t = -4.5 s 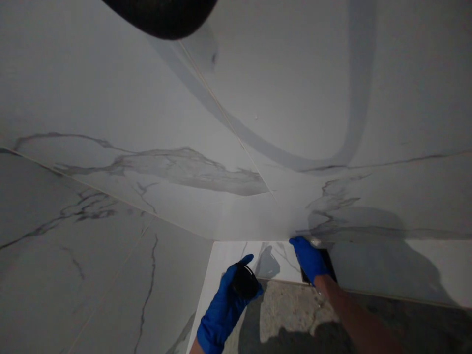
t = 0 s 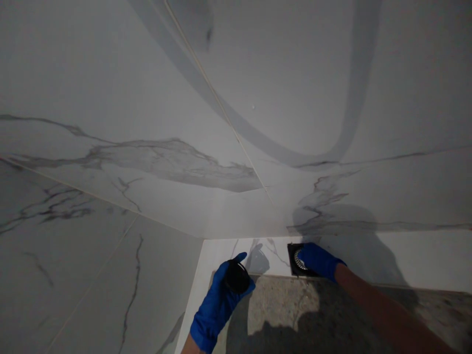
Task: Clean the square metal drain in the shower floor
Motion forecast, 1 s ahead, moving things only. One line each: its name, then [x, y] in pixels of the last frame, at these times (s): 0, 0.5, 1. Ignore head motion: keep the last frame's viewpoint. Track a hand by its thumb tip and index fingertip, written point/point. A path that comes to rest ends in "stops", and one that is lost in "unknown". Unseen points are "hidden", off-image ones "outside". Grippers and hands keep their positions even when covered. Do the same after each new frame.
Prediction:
round black drain cover: [237, 277] [224, 288] [227, 288]
left hand: [231, 264]/[242, 256] [220, 276]/[229, 265] [222, 274]/[232, 264]
right hand: [304, 258]/[299, 258] [313, 242]/[314, 242] [307, 264]/[303, 262]

